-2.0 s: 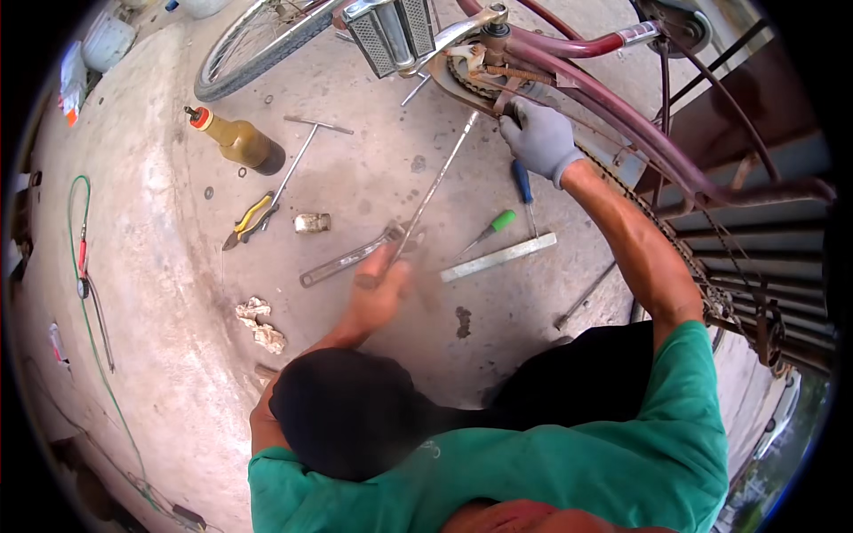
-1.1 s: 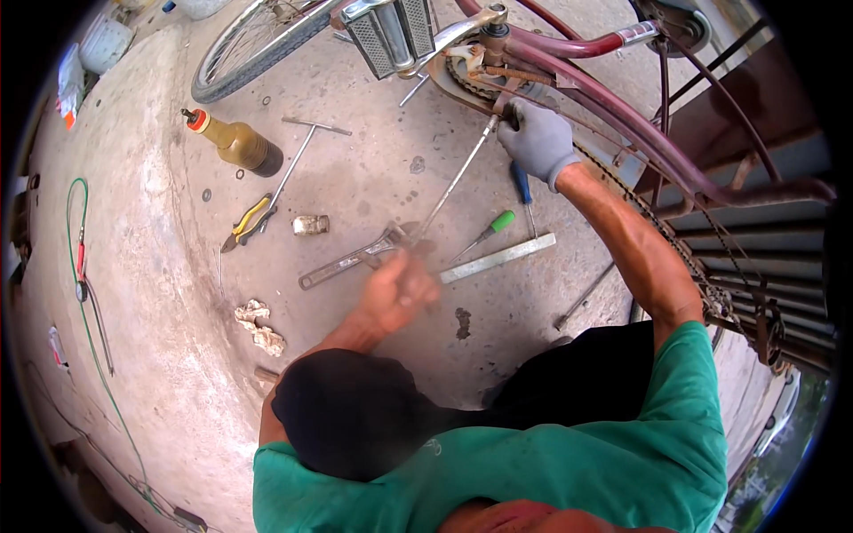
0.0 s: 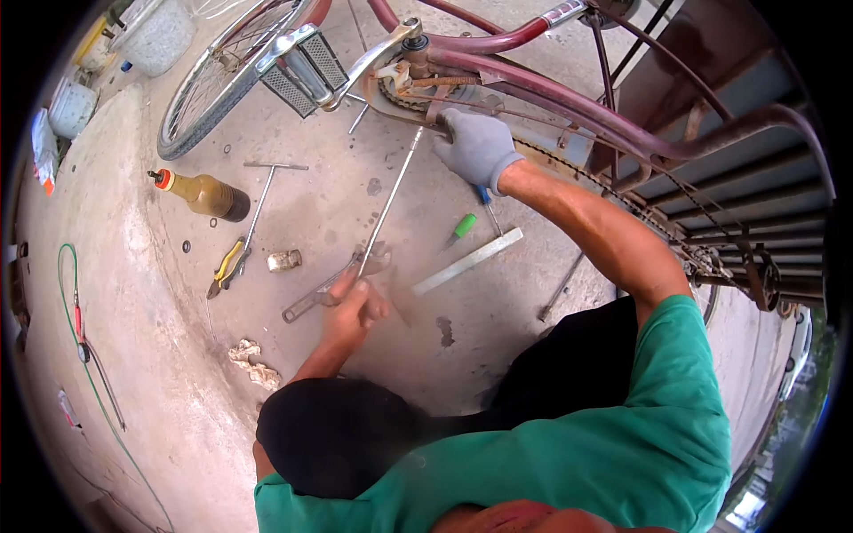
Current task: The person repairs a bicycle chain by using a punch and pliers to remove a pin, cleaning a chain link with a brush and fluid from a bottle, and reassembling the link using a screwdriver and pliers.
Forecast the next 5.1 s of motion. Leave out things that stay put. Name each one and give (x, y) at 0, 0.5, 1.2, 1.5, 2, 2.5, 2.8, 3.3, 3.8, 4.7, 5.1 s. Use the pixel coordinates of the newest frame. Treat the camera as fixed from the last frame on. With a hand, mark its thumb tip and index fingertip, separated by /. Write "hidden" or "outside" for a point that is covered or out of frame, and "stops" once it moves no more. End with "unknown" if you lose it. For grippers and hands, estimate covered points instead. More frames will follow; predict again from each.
long T-handle socket wrench with thick crossbar: (385, 211) (424, 226) (513, 127) (555, 126) (589, 117) (586, 114) (620, 146) (603, 128) (599, 133) (618, 123) (647, 141)
left hand: (367, 281)/(380, 271) (370, 279)/(385, 273) (479, 115)/(468, 101) (538, 104)/(521, 89) (584, 94)/(568, 83) (588, 81)/(566, 83) (599, 138)/(615, 129) (607, 99)/(578, 103) (586, 118)/(582, 105) (621, 107)/(603, 73) (627, 115)/(675, 104)
right hand: (449, 134)/(451, 125) (606, 211)/(588, 206) (575, 149)/(552, 141) (567, 150)/(545, 143) (555, 155)/(533, 152) (554, 153)/(532, 152) (546, 154)/(528, 153) (550, 157)/(535, 151) (550, 158)/(535, 151) (546, 162)/(536, 150) (545, 164)/(536, 148)

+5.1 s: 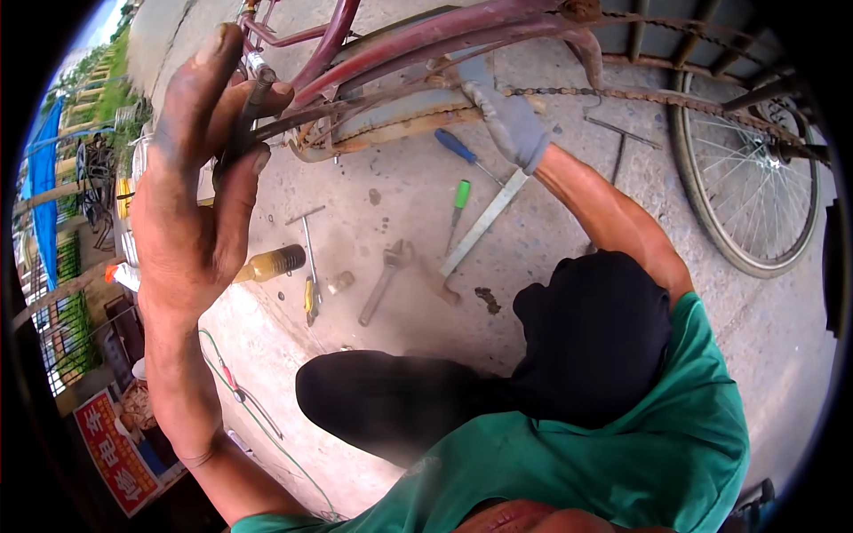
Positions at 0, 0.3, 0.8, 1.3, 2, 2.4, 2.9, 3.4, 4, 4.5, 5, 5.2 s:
long T-handle socket wrench with thick crossbar: (333, 108) (320, 98) (342, 96) (342, 86) (345, 91) (343, 91) (341, 95) (340, 90) (332, 84) (317, 87) (321, 80) (330, 74)
green-handled screwdriver: (457, 208) (457, 208) (453, 225) (502, 131) hidden hidden hidden hidden hidden hidden hidden hidden
left hand: (259, 151)/(266, 61) (238, 133)/(241, 56) (231, 136)/(232, 70) (212, 111)/(210, 56) (197, 110)/(198, 66) (198, 110)/(204, 66) (202, 122)/(205, 83) (207, 102)/(216, 66) (217, 66)/(219, 59) (211, 54)/(201, 65) (186, 45)/(247, 55) (178, 43)/(272, 44)
right hand: (473, 102)/(461, 88) (480, 105)/(462, 91) (460, 213)/(448, 210) (507, 138)/(490, 113) (459, 113)/(447, 97) (461, 105)/(449, 94) (456, 115)/(441, 100) (442, 95)/(433, 89) (459, 105)/(446, 97) (459, 104)/(442, 92) (458, 115)/(447, 92) (457, 116)/(444, 95)

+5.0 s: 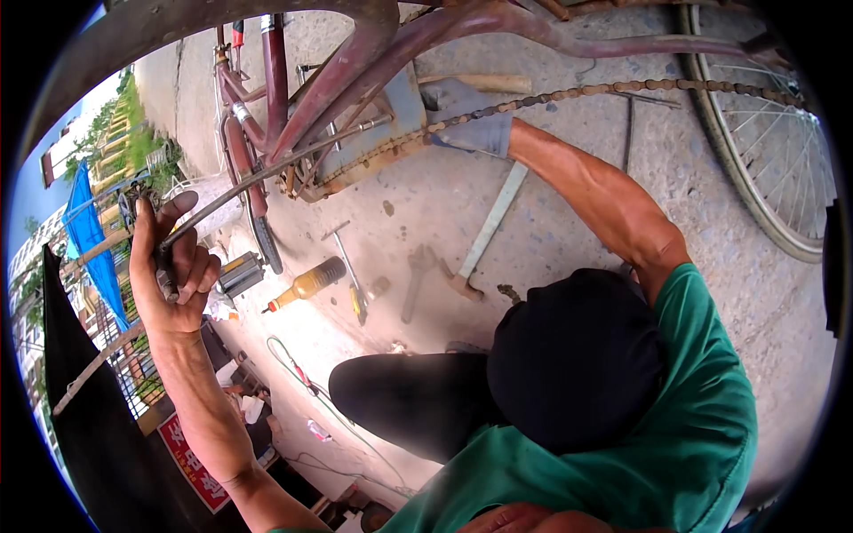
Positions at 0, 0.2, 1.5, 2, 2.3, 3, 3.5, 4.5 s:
long T-handle socket wrench with thick crossbar: (259, 175) (255, 180) (250, 181) (246, 187) (246, 191) (256, 174) (247, 180) (267, 182)
left hand: (141, 208)/(188, 190) (133, 223)/(193, 191) (124, 241)/(169, 211) (140, 222)/(172, 250) (145, 234)/(136, 208) (159, 241)/(128, 197) (159, 289)/(151, 235) (179, 254)/(179, 235)
right hand: (422, 132)/(405, 110) (420, 135)/(403, 115) (437, 139)/(440, 141) (423, 134)/(421, 127) (430, 141)/(429, 139) (439, 135)/(438, 133) (428, 135)/(423, 132) (431, 137)/(420, 123)

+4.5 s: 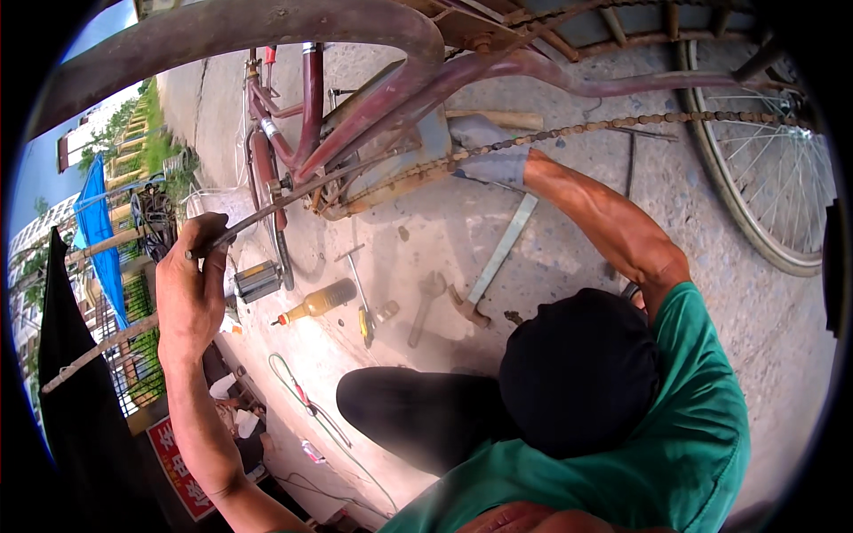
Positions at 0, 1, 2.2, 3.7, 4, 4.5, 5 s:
long T-handle socket wrench with thick crossbar: (304, 189) (295, 189) (259, 211) (288, 201) (299, 191) (297, 218) (286, 194)
left hand: (211, 244)/(214, 225) (209, 244)/(219, 256) (224, 257)/(194, 215) (272, 187)/(282, 181) (303, 187)/(308, 181) (307, 214)/(317, 195) (297, 175)/(319, 174)

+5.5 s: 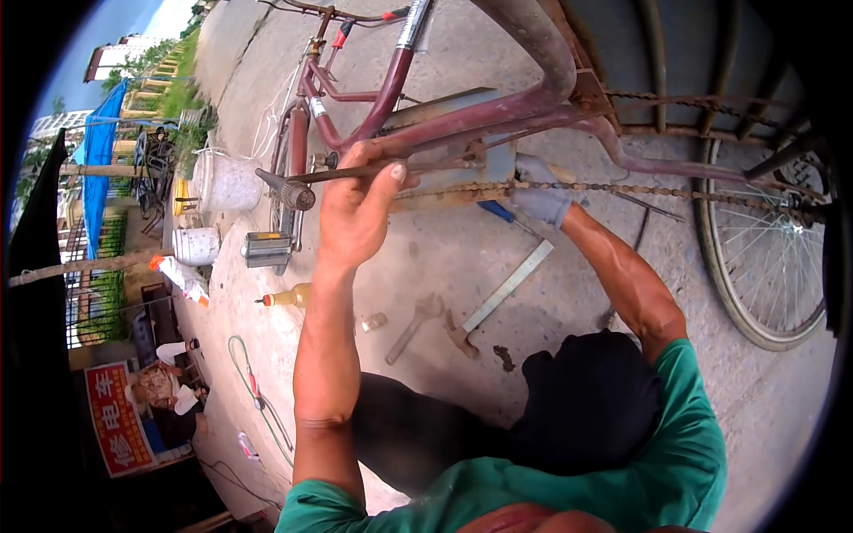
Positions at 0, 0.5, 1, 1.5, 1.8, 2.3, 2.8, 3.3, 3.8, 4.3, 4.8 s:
long T-handle socket wrench with thick crossbar: (373, 169) (363, 167) (364, 176) (352, 190) (335, 209) (434, 293) (455, 287) (454, 285) (464, 288) (468, 288) (454, 275)
green-handled screwdriver: hidden hidden hidden hidden hidden (525, 201) (536, 252) (542, 283) (545, 289) (549, 285) (548, 283)
left hand: (395, 158)/(398, 154) (401, 154)/(400, 158) (400, 173)/(409, 168) (391, 174)/(403, 174) (356, 189)/(373, 200) (431, 277)/(437, 283) (454, 272)/(461, 280) (450, 270)/(456, 277) (465, 274)/(472, 280) (468, 274)/(475, 281) (456, 265)/(464, 267)
right hand: (506, 188)/(490, 172) (503, 188)/(490, 172) (509, 186)/(492, 169) (507, 189)/(493, 169) (504, 191)/(493, 163) (514, 193)/(509, 185) (510, 220)/(497, 220) (517, 253)/(508, 251) (512, 268)/(510, 267) (517, 262)/(511, 259) (517, 259)/(511, 261)

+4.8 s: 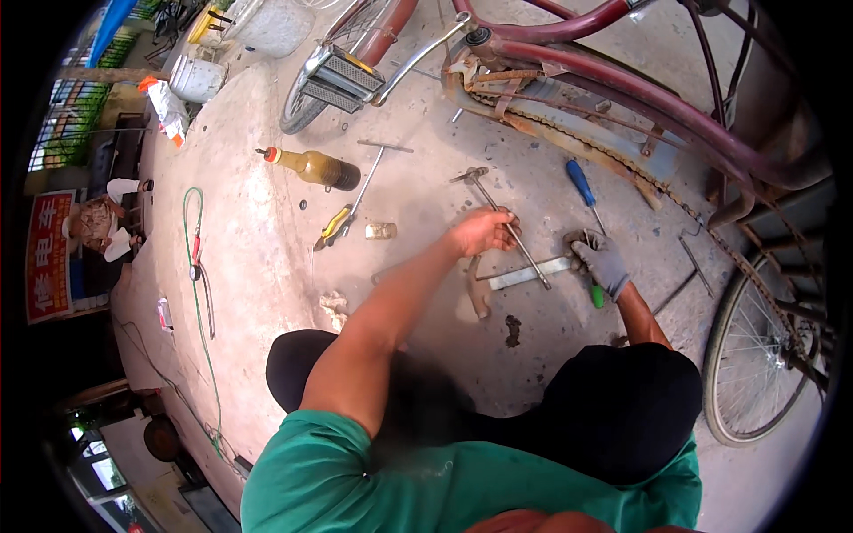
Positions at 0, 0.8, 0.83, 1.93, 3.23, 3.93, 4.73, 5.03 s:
green-handled screwdriver: (593, 281) (594, 281) (594, 282) (592, 279) (595, 297) (606, 313) (622, 298) (626, 302)
left hand: (512, 215)/(516, 221) (502, 212)/(506, 217) (500, 211)/(505, 216) (495, 183)/(501, 185) (525, 164)/(520, 166) (549, 136)/(545, 119) (614, 235)/(623, 234) (617, 234)/(625, 234)
right hand: (576, 244)/(568, 241) (576, 242)/(567, 236) (576, 242)/(566, 237) (577, 244)/(566, 237) (577, 282)/(570, 279) (588, 303)/(581, 299) (623, 271)/(611, 259) (632, 271)/(620, 258)

